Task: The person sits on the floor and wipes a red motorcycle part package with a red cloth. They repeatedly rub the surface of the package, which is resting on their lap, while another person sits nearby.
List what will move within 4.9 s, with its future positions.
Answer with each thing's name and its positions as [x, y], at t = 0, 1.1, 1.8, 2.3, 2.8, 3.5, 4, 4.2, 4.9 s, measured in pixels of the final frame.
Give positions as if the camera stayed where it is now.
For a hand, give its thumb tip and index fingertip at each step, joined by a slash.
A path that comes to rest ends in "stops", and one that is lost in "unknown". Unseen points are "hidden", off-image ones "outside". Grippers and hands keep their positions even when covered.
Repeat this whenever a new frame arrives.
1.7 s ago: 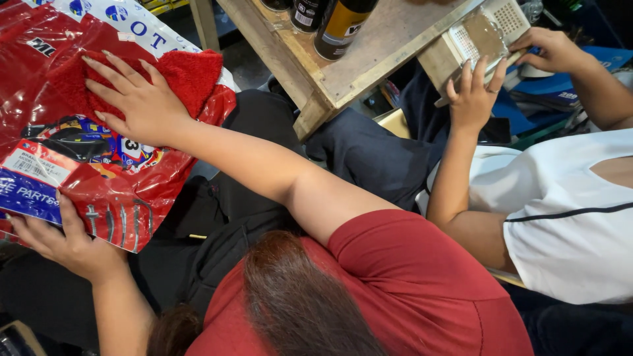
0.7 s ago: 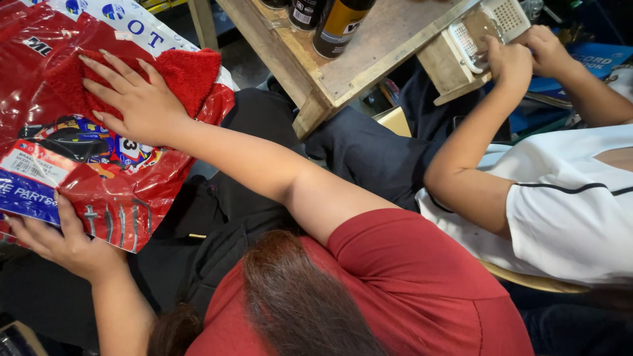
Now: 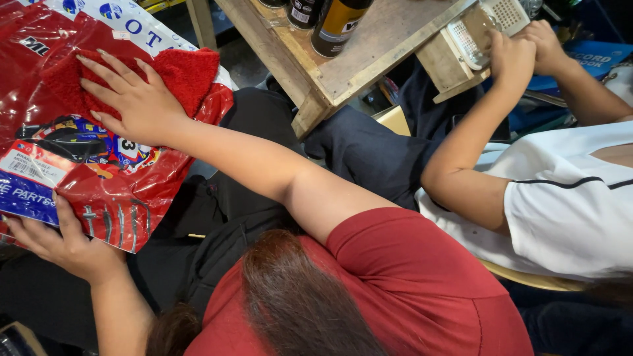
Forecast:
left hand: [91, 195]/[58, 191] [79, 197]/[55, 190] [80, 195]/[56, 188] [76, 196]/[50, 189] [82, 192]/[57, 187] [81, 193]/[55, 187] [81, 192]/[58, 185] [78, 193]/[55, 185] [85, 191]/[58, 186]

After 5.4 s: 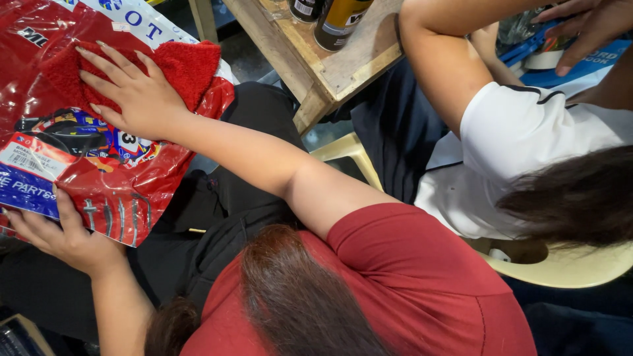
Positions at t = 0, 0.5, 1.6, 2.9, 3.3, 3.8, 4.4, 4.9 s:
red cloth: [142, 75] [142, 77] [156, 51] [172, 60] [129, 94] [129, 90] [126, 90] [139, 50]
stack of red motorcycle cable packages: [83, 114] [80, 114] [81, 105] [89, 102] [99, 102] [100, 102] [100, 105] [96, 98]
left hand: [81, 190]/[55, 184] [85, 193]/[59, 184] [108, 190]/[68, 181] [95, 193]/[64, 183] [73, 191]/[35, 190] [90, 186]/[61, 179] [75, 191]/[41, 190] [71, 191]/[32, 189]
right hand: [96, 106]/[85, 72] [93, 111]/[84, 74] [105, 69]/[96, 32] [115, 79]/[112, 42] [80, 138]/[63, 100] [73, 142]/[53, 103] [64, 134]/[49, 93] [78, 77]/[69, 35]

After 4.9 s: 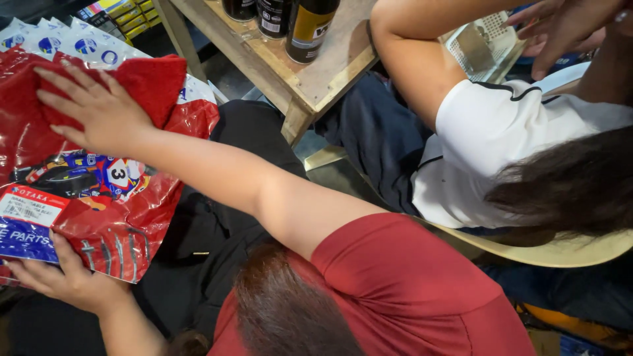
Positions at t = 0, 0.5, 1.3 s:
red cloth: [114, 94] [119, 94] [100, 137]
left hand: [59, 244]/[21, 248] [107, 230]/[52, 232] [50, 245]/[15, 251]
right hand: [56, 130]/[42, 91] [63, 126]/[50, 86] [45, 187]/[25, 149]

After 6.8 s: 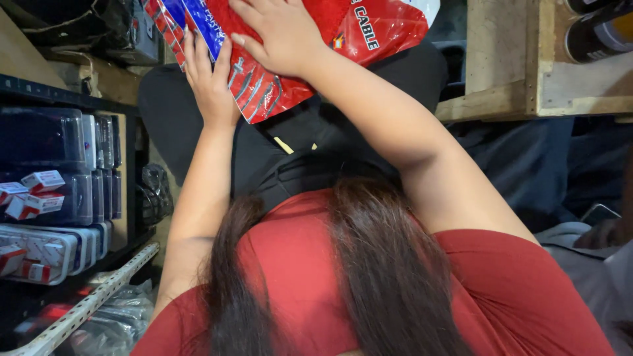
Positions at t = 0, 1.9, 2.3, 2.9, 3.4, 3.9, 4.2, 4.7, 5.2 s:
red cloth: [277, 20] hidden hidden [326, 47] [443, 12] [325, 8] outside outside outside
stack of red motorcycle cable packages: [292, 30] [287, 32] [280, 4] outside outside outside outside outside outside
left hand: [239, 61]/[230, 38] [254, 58]/[235, 30] [251, 66]/[235, 35] [249, 60]/[243, 37] [271, 53]/[261, 28] [261, 47]/[253, 22] [250, 42]/[220, 24] [252, 50]/[253, 27] [254, 59]/[245, 30]

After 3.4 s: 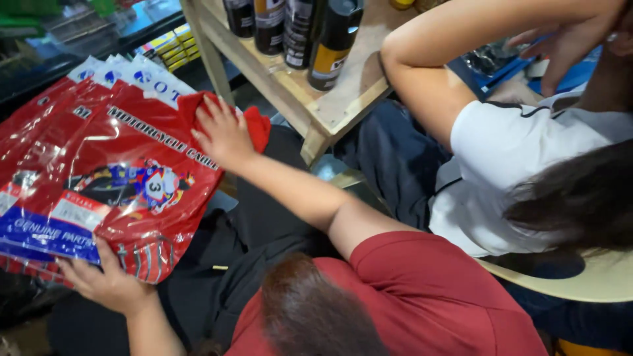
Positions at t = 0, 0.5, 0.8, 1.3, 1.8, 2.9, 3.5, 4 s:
red cloth: [226, 124] [143, 183] [162, 120] [181, 121] [199, 123] hidden [82, 219] [84, 216]
stack of red motorcycle cable packages: [104, 166] [106, 162] [97, 179] [110, 188] [105, 193] [116, 194] [126, 199] [126, 199]
left hand: [125, 242]/[99, 235] [115, 243]/[93, 234] [103, 248]/[69, 256] [110, 250]/[97, 236] [117, 254]/[93, 243] [129, 249]/[95, 243] [123, 252]/[100, 248] [124, 248]/[94, 245]
right hand: [194, 134]/[198, 111] [120, 239]/[99, 214] [112, 146]/[100, 124] unknown

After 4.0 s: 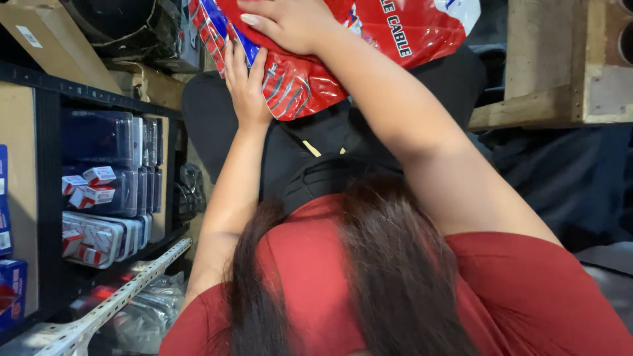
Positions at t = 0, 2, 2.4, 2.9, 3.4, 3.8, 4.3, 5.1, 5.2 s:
red cloth: [282, 15] [339, 19] [363, 46] [436, 9] [340, 28] [438, 49] outside outside outside
stack of red motorcycle cable packages: [316, 28] [316, 32] [315, 28] outside outside outside outside outside outside
left hand: [281, 72]/[266, 48] [277, 67]/[268, 43] [276, 71]/[271, 45] [263, 62]/[248, 45] [267, 60]/[259, 39] [287, 68]/[280, 51] [295, 60]/[282, 34] [288, 70]/[275, 42] [288, 68]/[277, 41]
right hand: [251, 17]/[249, 6] [290, 15]/[289, 5] [320, 73]/[323, 67] outside [283, 52]/[284, 26] [382, 49]/[388, 23] [296, 15]/outside outside outside

